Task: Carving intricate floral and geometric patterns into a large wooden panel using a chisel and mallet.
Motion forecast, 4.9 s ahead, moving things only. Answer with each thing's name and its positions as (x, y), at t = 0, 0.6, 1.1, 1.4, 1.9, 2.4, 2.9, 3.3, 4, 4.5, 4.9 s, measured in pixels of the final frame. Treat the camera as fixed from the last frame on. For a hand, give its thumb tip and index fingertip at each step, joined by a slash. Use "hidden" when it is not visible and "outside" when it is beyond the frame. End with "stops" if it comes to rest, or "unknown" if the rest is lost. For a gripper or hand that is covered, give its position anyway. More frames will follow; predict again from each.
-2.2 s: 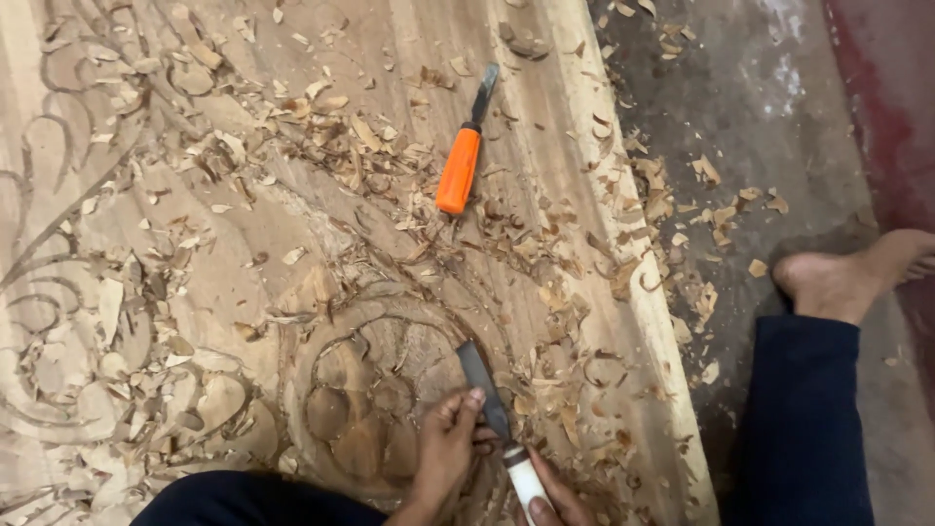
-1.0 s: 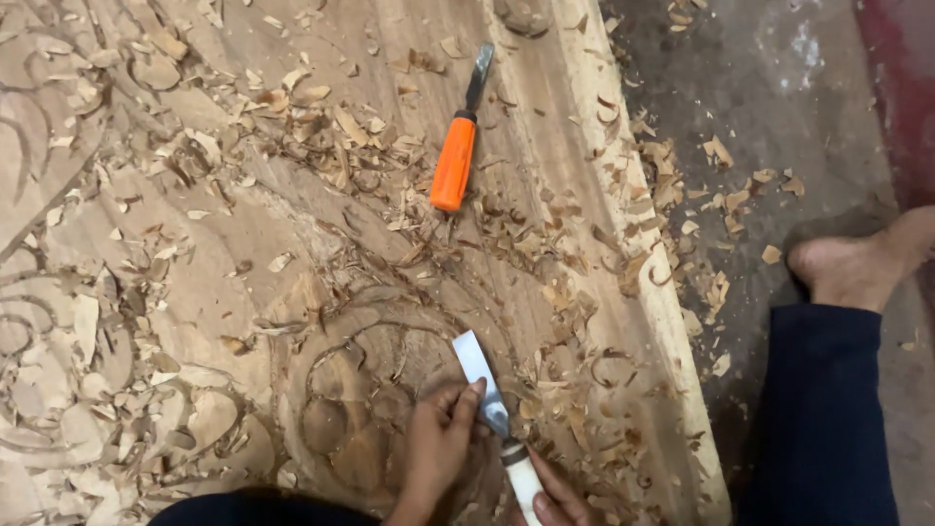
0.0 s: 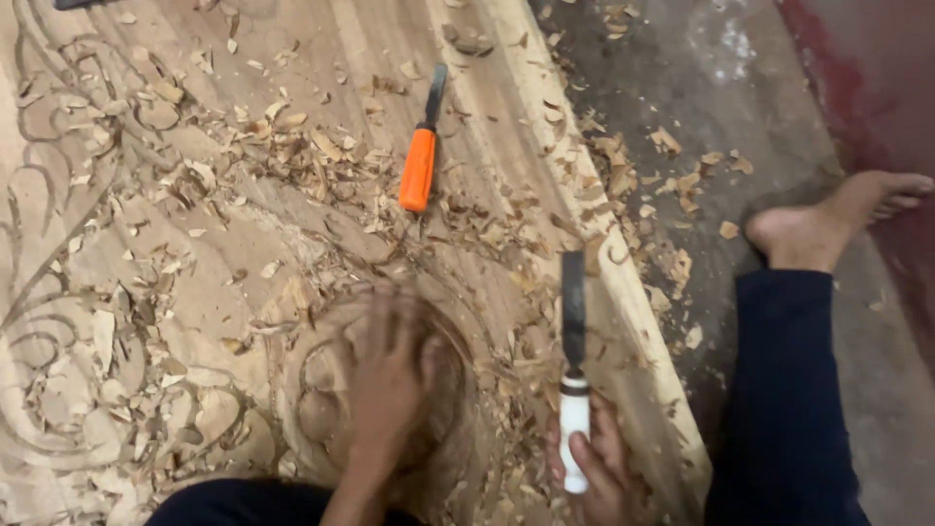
white-handled flat chisel: (574, 371) (598, 412) (616, 504) (615, 493) outside outside outside outside (440, 525) outside outside
left hand: (437, 345)/(407, 297) outside/(465, 507) (442, 525)/(441, 472) outside/(382, 518) outside outside outside (381, 513)/outside (362, 492)/(377, 504) (326, 491)/(347, 502) (311, 486)/(332, 490)
right hand: (574, 437)/(574, 389) (589, 482)/(590, 435) outside/(599, 519) outside/(592, 508) outside outside outside/(488, 520) outside/(505, 525) outside/(485, 516) outside outside

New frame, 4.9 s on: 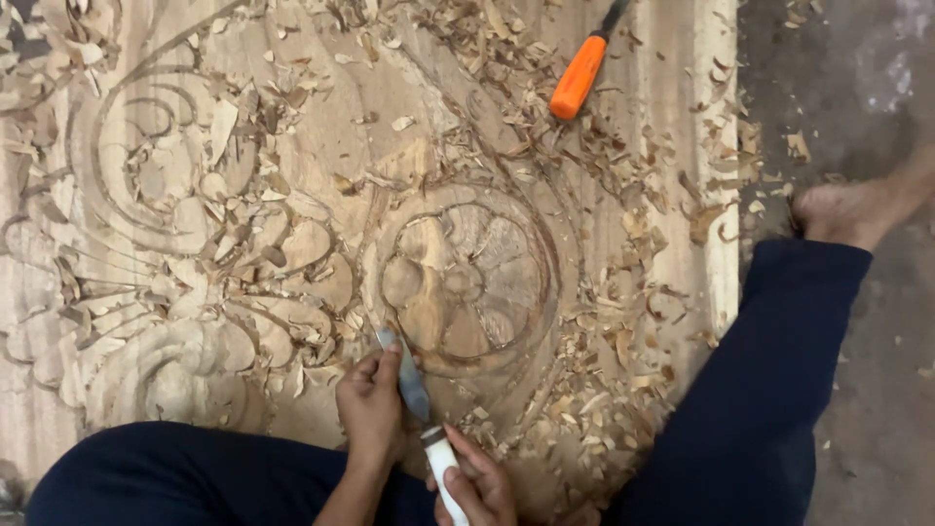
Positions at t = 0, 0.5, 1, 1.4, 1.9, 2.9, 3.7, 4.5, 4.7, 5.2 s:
white-handled flat chisel: (428, 428) (361, 444) (537, 429) (541, 422) (542, 420) (465, 451) (536, 410) (502, 397) (474, 390) (333, 316)
left hand: (394, 349)/(409, 360) (298, 361)/(308, 390) (474, 382)/(482, 396) (468, 376)/(479, 391) (469, 375)/(480, 394) (414, 362)/(423, 376) (466, 369)/(477, 386) (451, 377)/(444, 364) (479, 383)/(496, 341) (326, 294)/(341, 303)
right hand: (449, 476)/(448, 431) (394, 506)/(386, 441) (578, 463)/(556, 427) (585, 445)/(561, 419) (588, 442)/(561, 415) outside/(914, 298) (574, 433)/(549, 406) (586, 424)/(583, 385) (545, 451)/(527, 386) (561, 363)/(552, 341)

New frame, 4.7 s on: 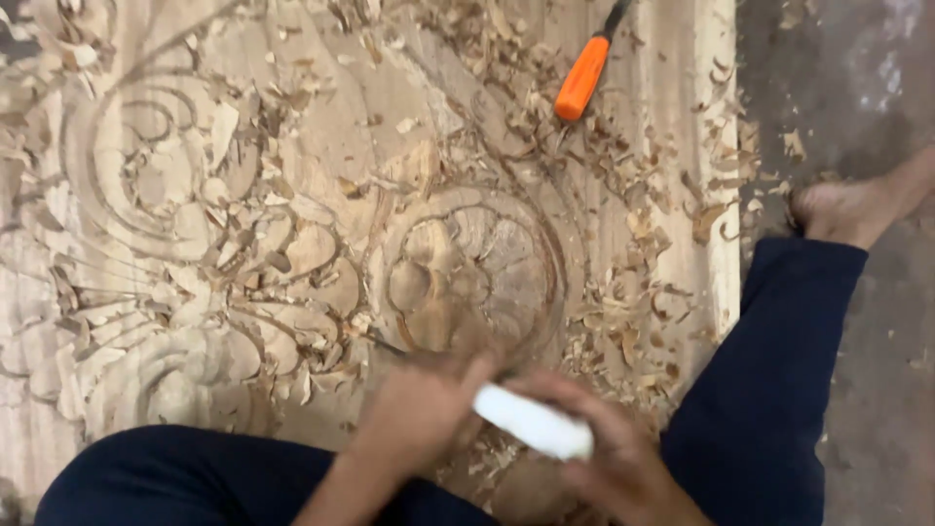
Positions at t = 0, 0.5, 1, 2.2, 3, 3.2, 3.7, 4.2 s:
white-handled flat chisel: (475, 394) (325, 322) (336, 336) (524, 442) (505, 435) (483, 428) (520, 430) (516, 424)
left hand: (480, 387)/(497, 345) (317, 301)/(333, 309) (351, 314)/(357, 318) (474, 415)/(477, 411) (439, 390)/(452, 403) (420, 386)/(436, 389) (458, 392)/(465, 407) (452, 390)/(461, 399)
right hand: (548, 452)/(528, 387) (560, 360)/(550, 337) (545, 363)/(534, 344) (567, 475)/(555, 437) (545, 478)/(532, 441) (521, 472)/(510, 433) (565, 458)/(547, 424) (563, 457)/(541, 424)

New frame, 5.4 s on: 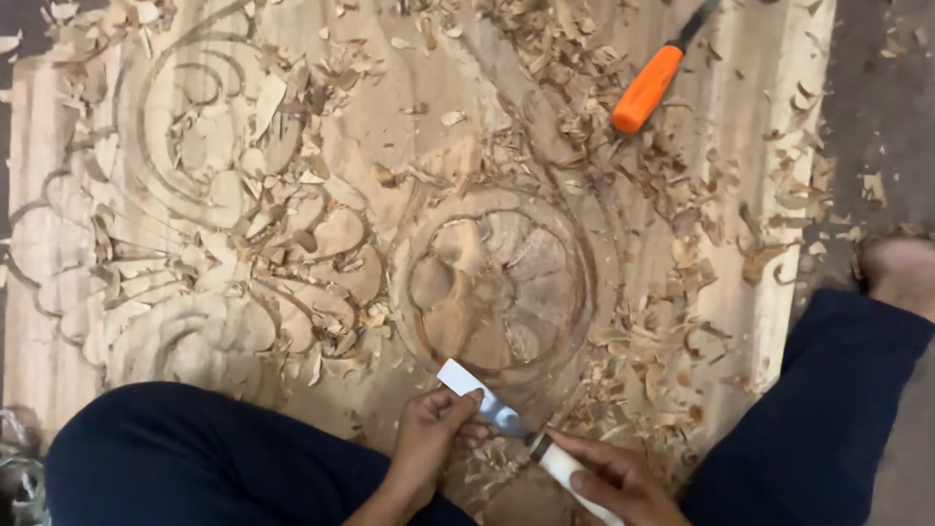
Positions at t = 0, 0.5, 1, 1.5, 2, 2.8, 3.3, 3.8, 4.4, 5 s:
white-handled flat chisel: (533, 441) (553, 417) (539, 431) (474, 428) (568, 419) (555, 430) (559, 422) (556, 425) (521, 443) (538, 436)
left hand: (472, 399)/(479, 412) (481, 393)/(490, 402) (471, 394)/(481, 398) (417, 381)/(424, 382) (408, 369)/(400, 339) (488, 405)/(498, 412) (489, 403)/(501, 412) (484, 403)/(494, 414) (464, 401)/(474, 408) (474, 397)/(485, 411)
right hand: (574, 480)/(558, 442) (598, 439)/(568, 408) (580, 463)/(553, 431) (511, 483)/(499, 439) (602, 480)/(598, 433) (598, 455)/(576, 428) (606, 438)/(579, 414) (600, 440)/(578, 417) (566, 478)/(546, 444) (582, 463)/(560, 431)

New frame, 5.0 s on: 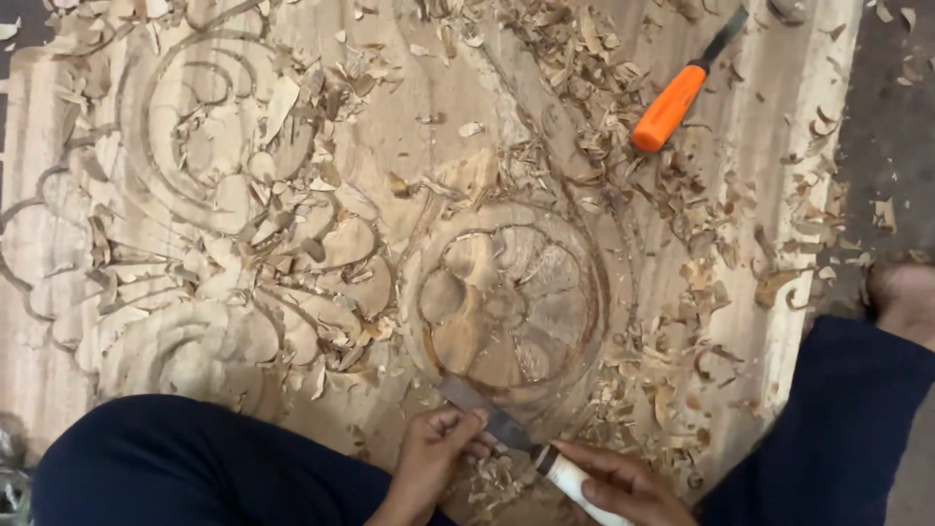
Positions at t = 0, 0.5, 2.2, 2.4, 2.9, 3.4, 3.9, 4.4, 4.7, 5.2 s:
white-handled flat chisel: (539, 456) (533, 452) (499, 479) (528, 475) (520, 465) (484, 459) (462, 464) (477, 469) (523, 461) (496, 451)
left hand: (476, 415)/(487, 429) (475, 412)/(484, 422) (449, 411)/(458, 417) (483, 416)/(490, 434) (473, 403)/(479, 424) (448, 389)/(464, 403) (440, 386)/(449, 412) (439, 403)/(432, 422) (480, 404)/(481, 419) (466, 389)/(474, 396)
right hand: (583, 484)/(559, 448) (578, 484)/(552, 447) outside/(530, 478) (563, 521)/(549, 472) (549, 513)/(535, 462) (504, 514)/(503, 460) (474, 522)/(480, 466) (506, 525)/(501, 461) (556, 504)/(537, 455) (520, 501)/(514, 452)

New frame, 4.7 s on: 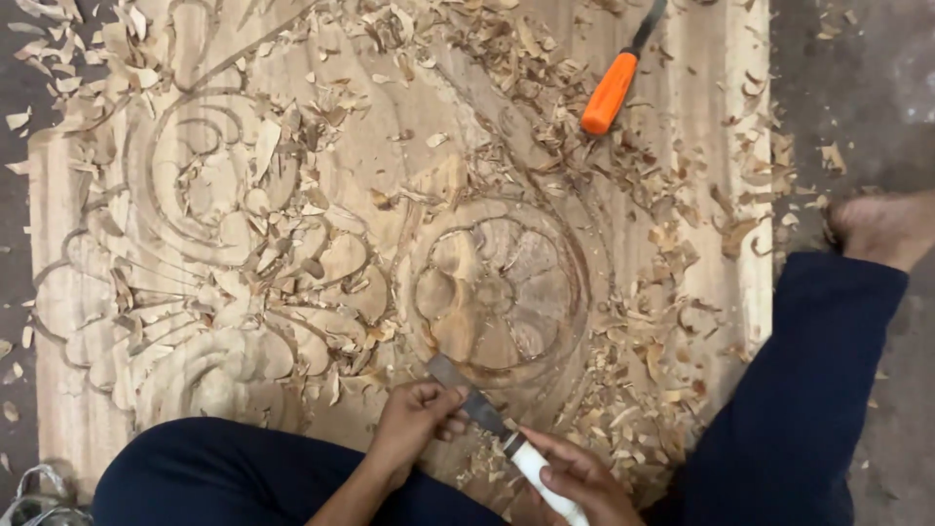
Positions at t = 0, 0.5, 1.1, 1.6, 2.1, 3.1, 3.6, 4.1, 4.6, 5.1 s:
white-handled flat chisel: (508, 440) (483, 435) (445, 441) (440, 450) (437, 456) (508, 448) (461, 457) (497, 450) (481, 453) (423, 451)
left hand: (459, 392)/(464, 407) (446, 381)/(454, 387) (422, 369)/(430, 383) (426, 370)/(422, 387) (422, 369)/(430, 375) (460, 398)/(459, 412) (432, 396)/(435, 406) (448, 393)/(452, 408) (444, 389)/(446, 403) (395, 375)/(398, 390)
right hand: (543, 473)/(525, 435) (513, 478)/(505, 438) (460, 490)/(464, 442) (469, 490)/(470, 445) (433, 523)/(441, 460) (542, 485)/(521, 442) (506, 509)/(493, 457) (527, 491)/(506, 444) (510, 496)/(498, 453) (459, 514)/(456, 454)

